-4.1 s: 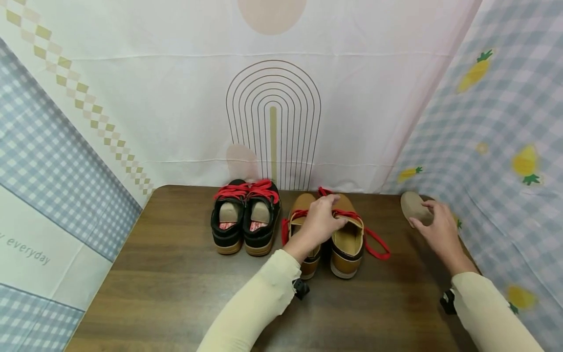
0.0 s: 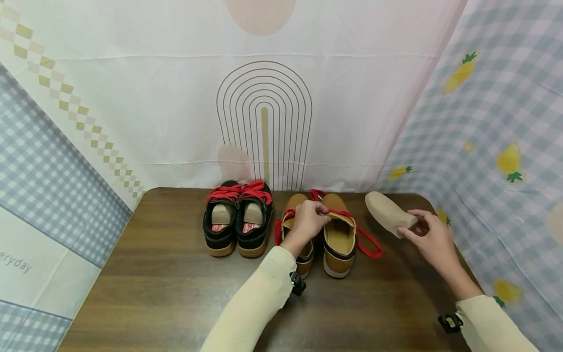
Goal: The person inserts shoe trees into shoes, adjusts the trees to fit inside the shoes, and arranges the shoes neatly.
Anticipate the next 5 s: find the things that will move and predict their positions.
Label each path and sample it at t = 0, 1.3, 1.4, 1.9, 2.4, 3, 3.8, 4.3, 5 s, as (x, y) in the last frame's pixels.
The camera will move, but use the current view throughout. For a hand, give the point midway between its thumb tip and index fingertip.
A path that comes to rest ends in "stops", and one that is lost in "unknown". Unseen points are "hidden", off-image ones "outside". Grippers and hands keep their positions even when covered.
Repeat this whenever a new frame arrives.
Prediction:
beige shoe tree: (390, 214) (377, 228) (374, 230) (367, 241) (357, 244) (348, 240) (340, 235) stops
right hand: (405, 220) (395, 231) (393, 233) (383, 241) (369, 243) (358, 242) (347, 237) (344, 234) (341, 231)

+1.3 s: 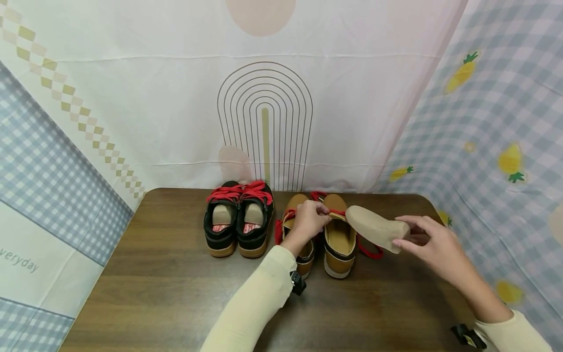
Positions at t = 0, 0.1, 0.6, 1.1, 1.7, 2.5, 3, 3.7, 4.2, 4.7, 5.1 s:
beige shoe tree: (377, 229) (375, 231) (367, 242) (358, 244) (348, 241) (340, 235) stops
right hand: (396, 232) (394, 233) (383, 242) (370, 244) (359, 242) (347, 237) (344, 235) (341, 231) stops

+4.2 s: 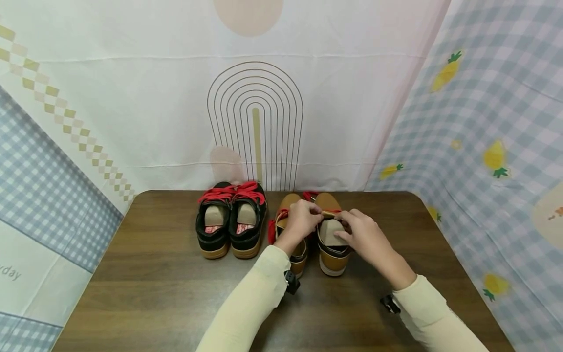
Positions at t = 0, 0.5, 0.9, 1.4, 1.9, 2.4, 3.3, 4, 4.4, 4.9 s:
left hand: (326, 215) (326, 215) (325, 214) (326, 214) (325, 215) (325, 214) (325, 214) (319, 212) (305, 219) (283, 221)
right hand: (337, 229) (337, 227) (335, 226) (337, 220) (335, 220) (333, 220) (333, 219) (337, 222) (338, 224) (350, 229)

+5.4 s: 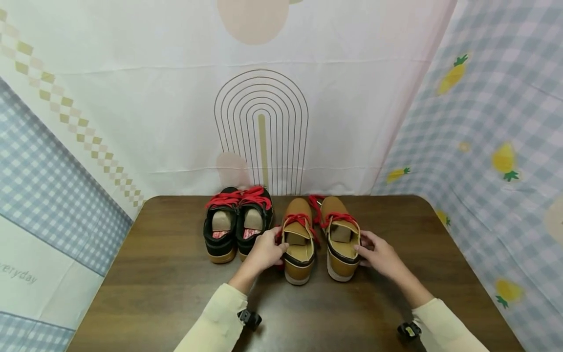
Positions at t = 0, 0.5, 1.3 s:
beige shoe tree: (340, 234) (338, 234) (327, 226)
tan shoe with red laces: (340, 239) (337, 239) (326, 231)
tan shoe with red laces: (298, 242) (298, 241) (294, 231)
left hand: (289, 234) (289, 234) (284, 224)
right hand: (356, 239) (353, 238) (343, 229)

